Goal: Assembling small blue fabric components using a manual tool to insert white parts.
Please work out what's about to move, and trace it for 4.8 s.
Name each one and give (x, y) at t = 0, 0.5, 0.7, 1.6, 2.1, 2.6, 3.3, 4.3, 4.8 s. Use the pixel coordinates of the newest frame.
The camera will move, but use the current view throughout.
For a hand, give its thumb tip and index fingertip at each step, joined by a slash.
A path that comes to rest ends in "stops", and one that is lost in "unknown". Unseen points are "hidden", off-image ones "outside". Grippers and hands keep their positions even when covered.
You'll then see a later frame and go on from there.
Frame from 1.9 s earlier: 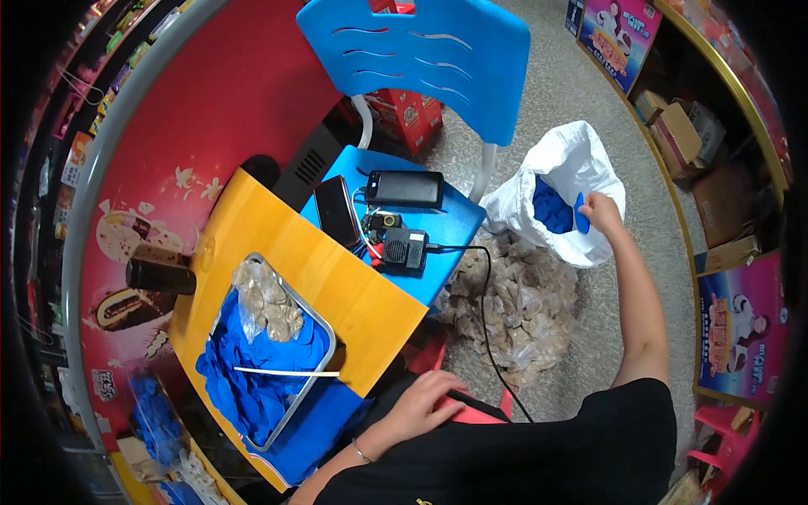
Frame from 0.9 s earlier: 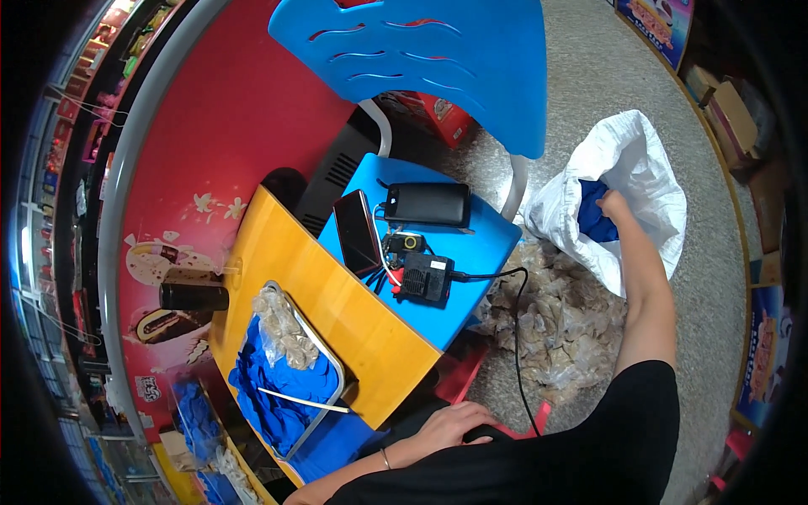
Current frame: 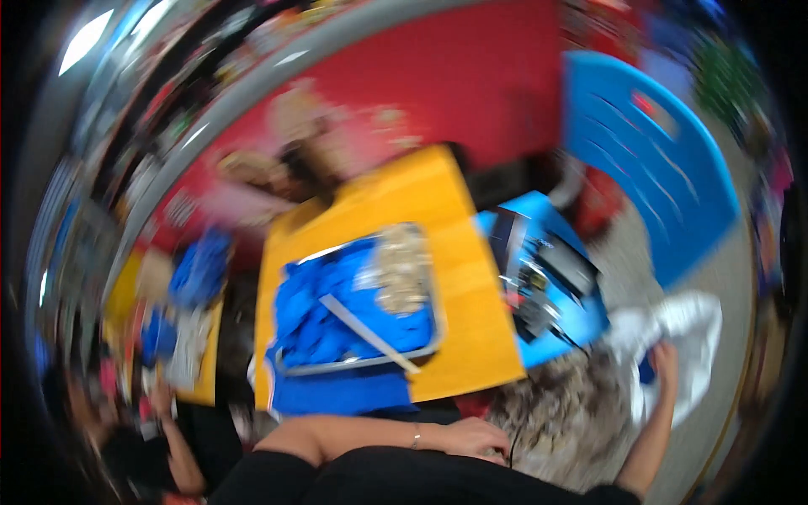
left hand: (502, 459)/(506, 451) (515, 440)/(523, 433) (494, 421)/(498, 417) (461, 431)/(462, 420) (249, 432)/(288, 426) (212, 357)/(227, 334) (329, 310)/(314, 278) (322, 304)/(308, 280) (311, 305)/(303, 308)
right hand: (663, 347)/(660, 356) (570, 353)/(571, 357) (422, 411)/(425, 411) (367, 407)/(376, 407) (367, 390)/(374, 388) (362, 399)/(372, 395) (359, 397)/(369, 394) (364, 395)/(373, 394) (350, 396)/(357, 393)

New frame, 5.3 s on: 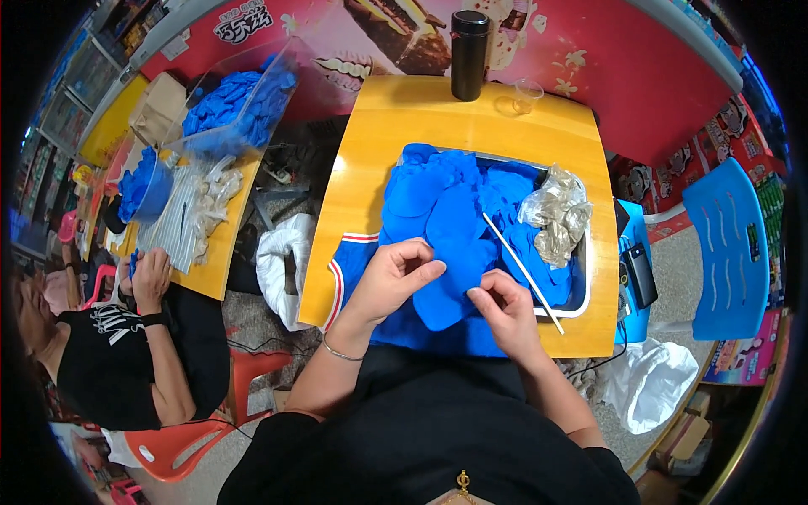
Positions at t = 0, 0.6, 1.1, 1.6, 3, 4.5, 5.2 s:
blue fabric piece: (448, 285) (468, 277) (475, 279) (472, 268) (461, 276) (464, 249) (420, 236)
left hand: (447, 264)/(433, 273) (451, 289)/(447, 293) (468, 296)/(459, 296) (471, 294)/(459, 297) (455, 290)/(451, 282) (465, 262)/(466, 256) (426, 239)/(425, 224)
right hand: (473, 291)/(479, 291) (493, 278)/(499, 272) (464, 298)/(476, 284) (472, 288)/(473, 286) (471, 285)/(471, 284) (477, 253)/(480, 246) (445, 236)/(447, 230)

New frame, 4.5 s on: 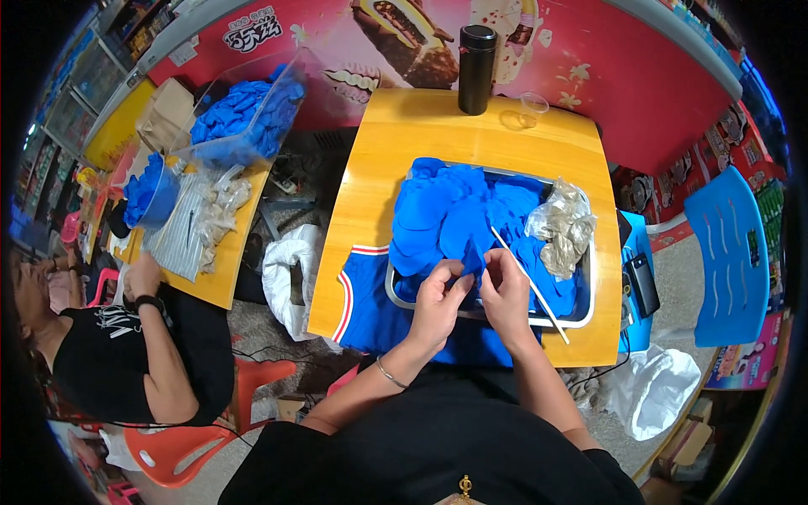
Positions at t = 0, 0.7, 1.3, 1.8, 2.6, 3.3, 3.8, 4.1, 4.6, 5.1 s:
blue fabric piece: (473, 261) (431, 249) (439, 256) (451, 271) (450, 278) (442, 293) (439, 286) (445, 284) (451, 290) (455, 293)
left hand: (474, 274)/(475, 269) (437, 252)/(435, 237) (439, 262)/(429, 247) (449, 270)/(452, 269) (448, 277)/(448, 264) (440, 283)/(454, 281) (426, 272)/(444, 263) (429, 272)/(446, 262) (447, 288)/(449, 279) (459, 304)/(462, 287)
right hand: (486, 266)/(489, 259) (455, 249)/(457, 243) (454, 262)/(457, 255) (465, 272)/(468, 265) (460, 286)/(465, 279) (463, 281)/(460, 269) outside outside (464, 292)/(468, 267) (468, 281)/(469, 282)

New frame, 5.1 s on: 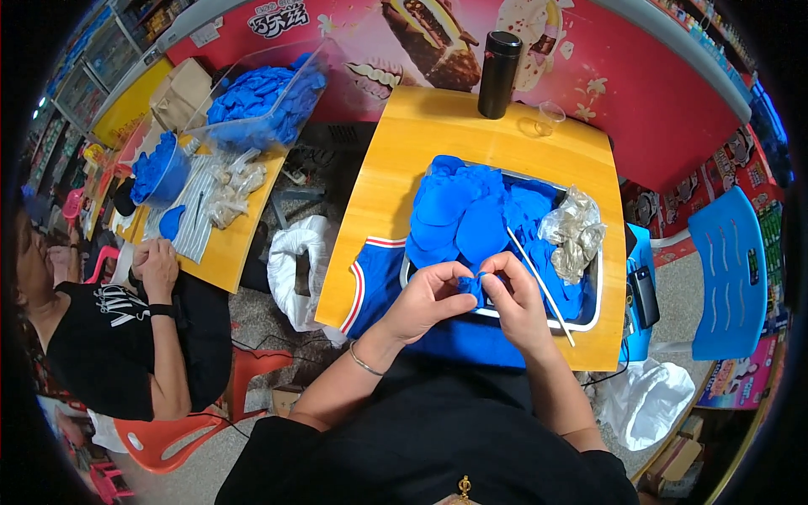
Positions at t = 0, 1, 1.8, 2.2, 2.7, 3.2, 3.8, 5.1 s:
blue fabric piece: (471, 287) (462, 282) (467, 318) (480, 302) (481, 289) (436, 266) (442, 270) (452, 295)
thin white stick tool: (542, 285) (542, 285) (542, 285) (542, 285) (542, 285) (531, 266) (509, 299) (489, 318)
left hand: (475, 297)/(479, 281) (461, 280)/(454, 273) (484, 285)/(480, 284) (483, 269)/(482, 267) (466, 291)/(468, 284) (428, 270)/(415, 264) (436, 262)/(423, 255) (464, 283)/(470, 267)
right hand: (484, 275)/(485, 277) (475, 285)/(476, 286) (468, 350)/(478, 337) (493, 306)/(481, 309) (504, 281)/(490, 286) (530, 273)/(536, 251) (521, 306)/(514, 285) (483, 320)/(478, 309)

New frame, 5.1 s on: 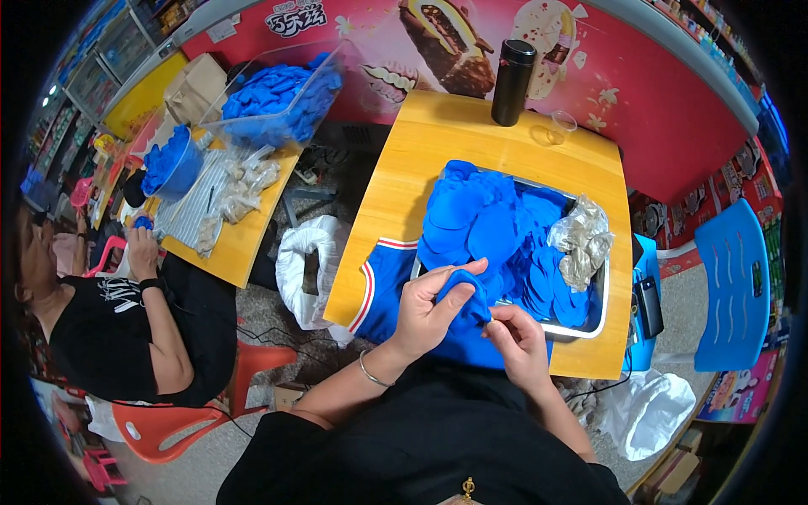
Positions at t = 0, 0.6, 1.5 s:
thin white stick tool: (499, 321) (496, 323) (503, 304)

